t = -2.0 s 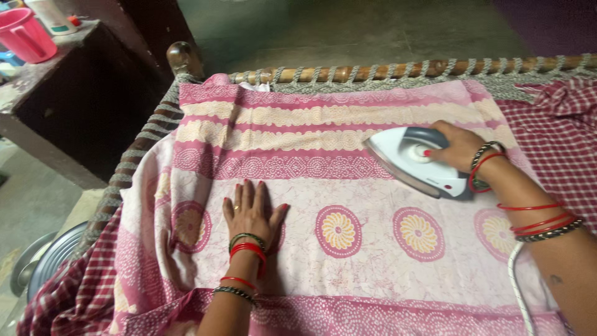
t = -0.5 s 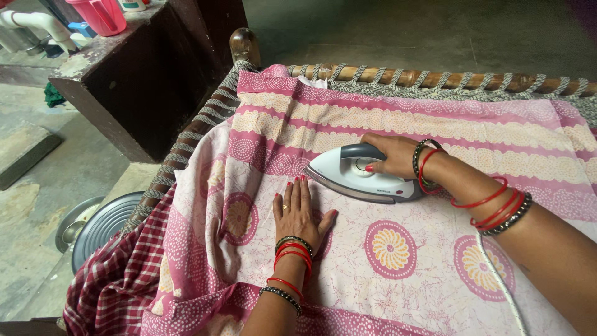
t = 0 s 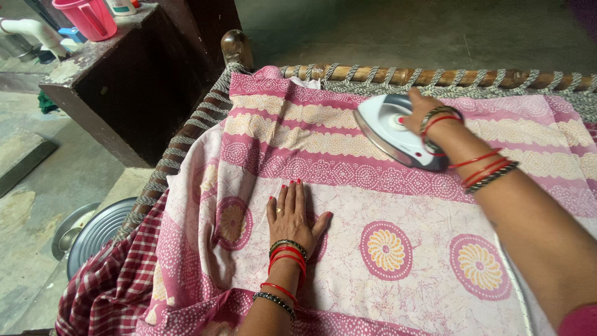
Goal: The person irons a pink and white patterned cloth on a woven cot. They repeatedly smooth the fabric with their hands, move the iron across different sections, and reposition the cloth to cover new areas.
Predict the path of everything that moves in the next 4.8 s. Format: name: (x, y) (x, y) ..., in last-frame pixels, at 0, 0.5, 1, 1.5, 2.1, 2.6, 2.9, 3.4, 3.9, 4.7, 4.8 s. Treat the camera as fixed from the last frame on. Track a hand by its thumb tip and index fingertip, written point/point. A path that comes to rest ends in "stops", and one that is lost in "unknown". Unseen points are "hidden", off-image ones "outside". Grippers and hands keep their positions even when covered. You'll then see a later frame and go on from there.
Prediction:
white and grey electric iron: (399, 131) (470, 139) (573, 158) (572, 192) (440, 251) (459, 232) outside outside (484, 224) (326, 253) (328, 251)
left hand: (330, 214)/(297, 182) (327, 214)/(296, 182) (326, 212)/(295, 182) (325, 213)/(296, 181) (326, 201)/(304, 184) (324, 215)/(313, 195) (331, 194)/(312, 174) (355, 183)/(331, 161) (332, 209)/(309, 186) (299, 209)/(280, 186) (301, 208)/(281, 184)
right hand: (401, 123)/(409, 101) (477, 132)/(492, 105) (585, 149)/outside (581, 189)/outside (447, 247)/(458, 227) (470, 227)/(474, 207) outside outside (494, 222)/(498, 199) (322, 248)/(314, 214) (325, 246)/(312, 211)

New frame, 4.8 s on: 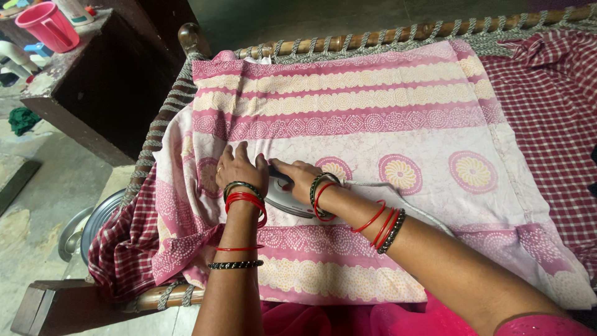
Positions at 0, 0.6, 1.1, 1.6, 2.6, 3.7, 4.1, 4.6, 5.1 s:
white and grey electric iron: (289, 189) (413, 133) (447, 151) (377, 187) (469, 142) (268, 177) (249, 174) (310, 136) (422, 129)
left hand: (261, 158)/(243, 143) (263, 160)/(244, 146) (283, 161)/(264, 145) (303, 158)/(286, 140) (297, 162)/(278, 144) (221, 161)/(200, 148) (224, 166)/(202, 152) (237, 163)/(214, 148) (261, 161)/(240, 144)
right hand: (286, 186)/(272, 160) (418, 124)/(423, 95) (452, 146)/(454, 112) (380, 186)/(369, 153) (475, 130)/(484, 104) (263, 170)/(256, 144) (255, 168)/(240, 144) (311, 127)/(312, 101) (427, 117)/(440, 90)

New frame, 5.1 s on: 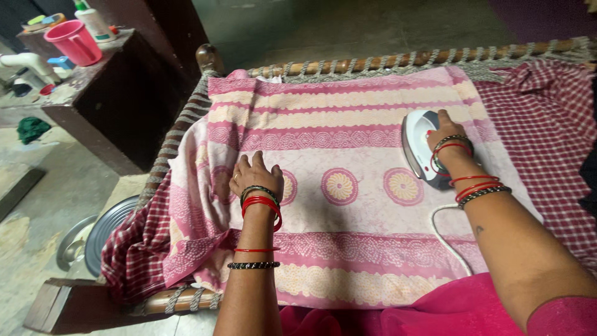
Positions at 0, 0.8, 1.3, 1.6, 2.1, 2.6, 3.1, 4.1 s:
white and grey electric iron: (426, 146) (466, 176) (368, 209) (362, 210) (422, 159) (469, 153) (368, 158) (366, 134)
left hand: (276, 168)/(257, 152) (327, 152)/(317, 146) (314, 143)/(310, 147) (317, 144)/(314, 145) (314, 143)/(315, 146) (299, 146)/(299, 148) (297, 148)/(295, 149) (351, 197)/(340, 195)
right hand: (431, 134)/(443, 110) (467, 167)/(479, 142) (373, 212)/(360, 182) (368, 208)/(348, 184) (428, 150)/(428, 124) (474, 140)/(495, 126) (365, 148)/(374, 130) (368, 125)/(369, 107)

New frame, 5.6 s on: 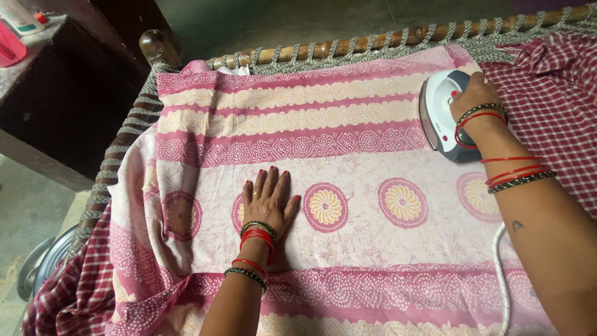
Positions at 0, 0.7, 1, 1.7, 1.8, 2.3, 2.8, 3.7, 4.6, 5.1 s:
white and grey electric iron: (449, 114) (369, 145) (360, 169) (379, 129) (395, 122) (497, 116) (457, 127) (296, 167) (312, 171) (321, 164)
left hand: (296, 198)/(283, 171) (288, 192)/(271, 168) (286, 191)/(270, 167) (286, 190)/(271, 167) (286, 189)/(271, 166) (286, 190)/(271, 167) (285, 190)/(272, 169) (252, 177)/(237, 159) (329, 142)/(328, 109) (341, 147)/(298, 105)
right hand: (458, 96)/(477, 81) (376, 138)/(367, 112) (376, 162)/(351, 143) (384, 120)/(386, 97) (400, 114)/(405, 92) (509, 102)/(531, 84) (458, 113)/(484, 104) (299, 163)/(293, 138) (358, 165)/(352, 144) (357, 137)/(357, 113)

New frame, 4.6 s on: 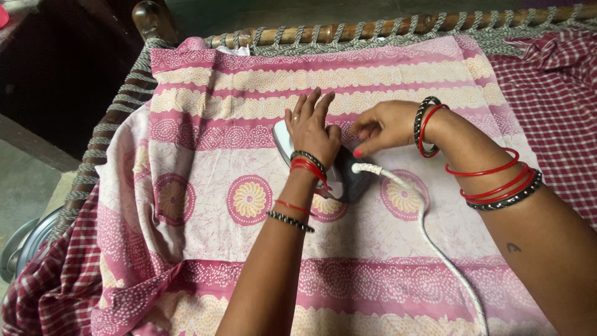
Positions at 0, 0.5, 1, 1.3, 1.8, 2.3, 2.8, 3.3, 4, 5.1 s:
white and grey electric iron: (312, 159) (322, 152) (321, 152) (319, 153) (318, 153) (354, 121) (390, 116) (305, 153) (350, 131) (421, 127)
left hand: (331, 129)/(331, 93) (343, 135)/(300, 88) (239, 135)/(200, 112) (149, 175)/(96, 173) (198, 156)/(154, 142) (272, 168)/(252, 147) (270, 167)/(252, 149) (255, 166)/(246, 144) (265, 167)/(251, 149) (263, 166)/(249, 149)
right hand: (361, 154)/(355, 132) (362, 124)/(362, 99) (336, 144)/(339, 120) (326, 143)/(331, 124) (313, 158)/(320, 127) (354, 121)/(356, 100) (393, 115)/(400, 104) (304, 149)/(311, 135) (352, 126)/(361, 107) (419, 120)/(433, 108)

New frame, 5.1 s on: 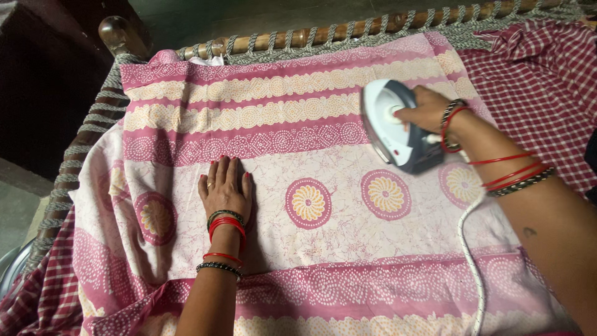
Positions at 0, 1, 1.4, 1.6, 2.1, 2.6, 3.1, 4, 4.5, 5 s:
white and grey electric iron: (399, 124) (256, 188) (239, 230) (249, 198) (361, 114) (384, 120) (281, 176) (299, 161) (382, 122) (301, 203)
left hand: (246, 175)/(231, 158) (178, 191)/(175, 179) (144, 192)/(155, 176) (154, 189)/(161, 175) (217, 199)/(201, 179) (216, 198)/(202, 179) (214, 199)/(201, 181) (209, 204)/(199, 183) (210, 206)/(199, 183) (192, 205)/(179, 184)
right hand: (396, 117)/(409, 105) (252, 187)/(258, 169) (241, 232)/(239, 209) (256, 196)/(257, 177) (359, 106)/(376, 84) (381, 112)/(385, 106) (277, 175)/(280, 156) (303, 158)/(301, 137) (383, 116)/(387, 103) (312, 203)/(306, 184)

